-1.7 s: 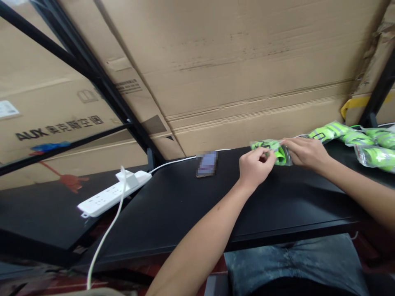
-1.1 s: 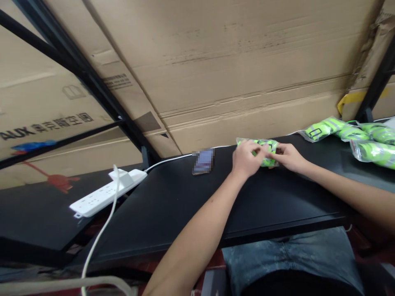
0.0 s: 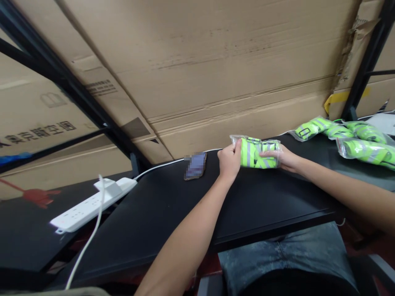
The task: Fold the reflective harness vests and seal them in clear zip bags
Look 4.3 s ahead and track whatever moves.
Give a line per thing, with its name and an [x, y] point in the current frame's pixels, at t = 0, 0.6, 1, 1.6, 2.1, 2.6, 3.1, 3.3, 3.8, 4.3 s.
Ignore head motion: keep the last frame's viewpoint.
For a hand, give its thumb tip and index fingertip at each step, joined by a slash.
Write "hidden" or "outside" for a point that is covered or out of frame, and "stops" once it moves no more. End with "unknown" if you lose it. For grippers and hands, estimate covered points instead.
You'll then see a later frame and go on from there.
neon green reflective harness vest: [259, 153] [271, 143] [273, 142] [264, 153] [263, 155] [265, 164] [266, 169] [266, 168] [271, 165] [266, 160]
clear zip bag: [255, 152] [228, 147] [233, 146] [231, 151] stops
left hand: [240, 141]/[237, 157] [214, 143]/[216, 150] [230, 143]/[225, 145] [258, 163]/[254, 145] [259, 170]/[258, 158] [266, 168]/[256, 161] [265, 175]/[267, 163] [264, 175]/[268, 164] [272, 178]/[270, 162] [267, 170]/[257, 150]
right hand: [258, 156]/[255, 148] [274, 143]/[271, 139] [277, 140]/[274, 137] [266, 156]/[264, 150] [274, 133]/[274, 142] [281, 169]/[269, 150] [278, 172]/[269, 166] [276, 167]/[266, 161] [276, 142]/[281, 136] [270, 168]/[273, 159]

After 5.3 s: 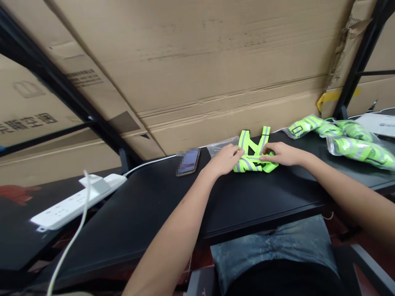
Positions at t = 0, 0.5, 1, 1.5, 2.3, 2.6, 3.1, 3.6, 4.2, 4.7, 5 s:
neon green reflective harness vest: [254, 159] [254, 161] [254, 165] [255, 160] [257, 168] [258, 172] [258, 173] [267, 178] [265, 174] [260, 174] [254, 170]
left hand: [247, 152]/[245, 156] [249, 171]/[243, 161] [257, 178]/[246, 171] [253, 171]/[245, 165] [233, 169]/[230, 164] [214, 180]/[213, 169] [251, 158]/[243, 164] [264, 166]/[258, 160] [257, 152]/[258, 150] [261, 158]/[258, 154] [253, 156]/[249, 152]
right hand: [259, 159]/[263, 158] [263, 167]/[265, 159] [263, 170]/[271, 165] [262, 169]/[263, 163] [297, 156]/[298, 140] [308, 179]/[307, 176] [259, 155]/[273, 154] [263, 154]/[268, 153] [261, 146]/[264, 148] [258, 143]/[259, 145] [261, 144]/[265, 145]

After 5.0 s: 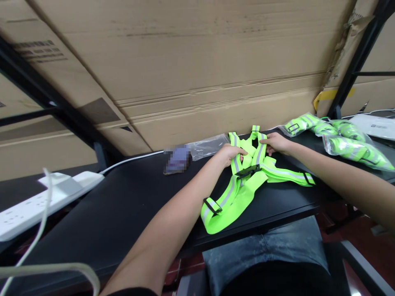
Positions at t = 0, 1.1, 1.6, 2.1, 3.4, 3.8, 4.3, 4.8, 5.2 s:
left hand: [249, 154]/[245, 150] [247, 160]/[245, 154] [247, 168]/[248, 158] [247, 164]/[247, 155] [249, 151]/[250, 144] [227, 213]/[226, 188] [202, 195]/[201, 197] [200, 197]/[207, 181] [256, 186]/[251, 171]
right hand: [257, 141]/[261, 143] [279, 168]/[261, 160] [272, 161]/[271, 163] [279, 154]/[270, 158] [257, 146]/[253, 138] [299, 183]/[285, 172] [311, 179]/[309, 178] [308, 167]/[304, 165] [260, 183]/[256, 171]

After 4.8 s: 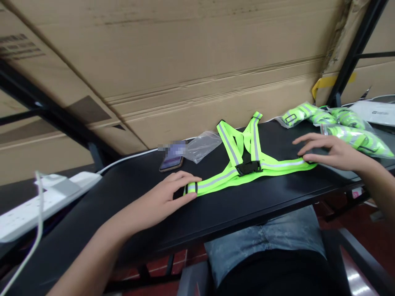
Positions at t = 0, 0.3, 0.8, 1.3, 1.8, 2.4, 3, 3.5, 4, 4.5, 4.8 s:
neon green reflective harness vest: [248, 164] [245, 163] [241, 160] [239, 160] [239, 161] [240, 159] [239, 160] [241, 163] [242, 163] stops
left hand: [194, 193]/[201, 176] [249, 179]/[245, 164] [246, 171]/[242, 165] [244, 172]/[240, 160] [241, 174]/[233, 166] [238, 173]/[237, 163] [225, 176]/[226, 166] [226, 188]/[222, 173] [227, 185]/[230, 165] [234, 179]/[235, 166] [239, 169]/[237, 159]
right hand: [303, 158]/[299, 157] [254, 176]/[251, 164] [249, 171]/[244, 165] [246, 167]/[245, 163] [248, 166]/[249, 163] [246, 172]/[247, 167] [257, 158]/[256, 153] [265, 181]/[259, 165] [268, 179]/[257, 164] [261, 169]/[251, 160] [256, 165]/[249, 158]

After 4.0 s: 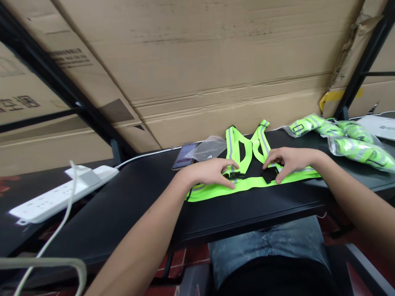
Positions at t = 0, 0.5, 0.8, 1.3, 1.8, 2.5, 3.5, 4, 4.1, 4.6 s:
neon green reflective harness vest: [251, 168] [252, 168] [254, 167] [256, 166] [256, 165] [256, 168] [258, 176] stops
left hand: [236, 188]/[239, 169] [243, 181]/[244, 171] [248, 173]/[247, 164] [250, 168]/[247, 159] [254, 168]/[249, 160] [254, 177]/[253, 166] [215, 202]/[220, 196] [207, 206]/[210, 190] [204, 205]/[207, 188] [232, 206]/[234, 181]
right hand: [276, 185]/[265, 170] [269, 174]/[260, 166] [265, 171]/[258, 163] [266, 165]/[261, 160] [261, 167]/[255, 160] [259, 176]/[248, 156] [308, 181]/[300, 177] [315, 184]/[307, 171] [317, 185]/[310, 172] [315, 169]/[310, 159]

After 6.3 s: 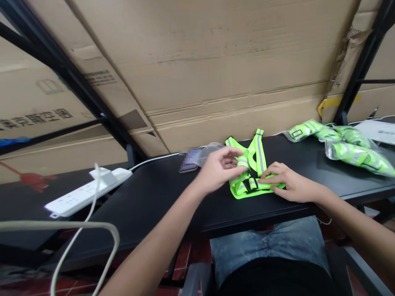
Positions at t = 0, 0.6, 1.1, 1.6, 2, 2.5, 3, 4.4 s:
neon green reflective harness vest: [251, 174] [257, 170] [257, 169] [255, 170] [255, 171] [250, 168] [251, 168] [247, 165]
left hand: [248, 170]/[243, 158] [274, 175]/[270, 169] [273, 186]/[276, 185] [262, 196]/[270, 180] [260, 194]/[264, 181] [253, 191]/[255, 186] [255, 190]/[255, 184] [246, 175]/[244, 168]
right hand: [272, 188]/[259, 185] [269, 191]/[269, 170] [273, 187]/[270, 172] [282, 194]/[270, 184] [279, 198]/[274, 181] [274, 187]/[273, 183] [271, 185]/[272, 185] [254, 174]/[250, 169]

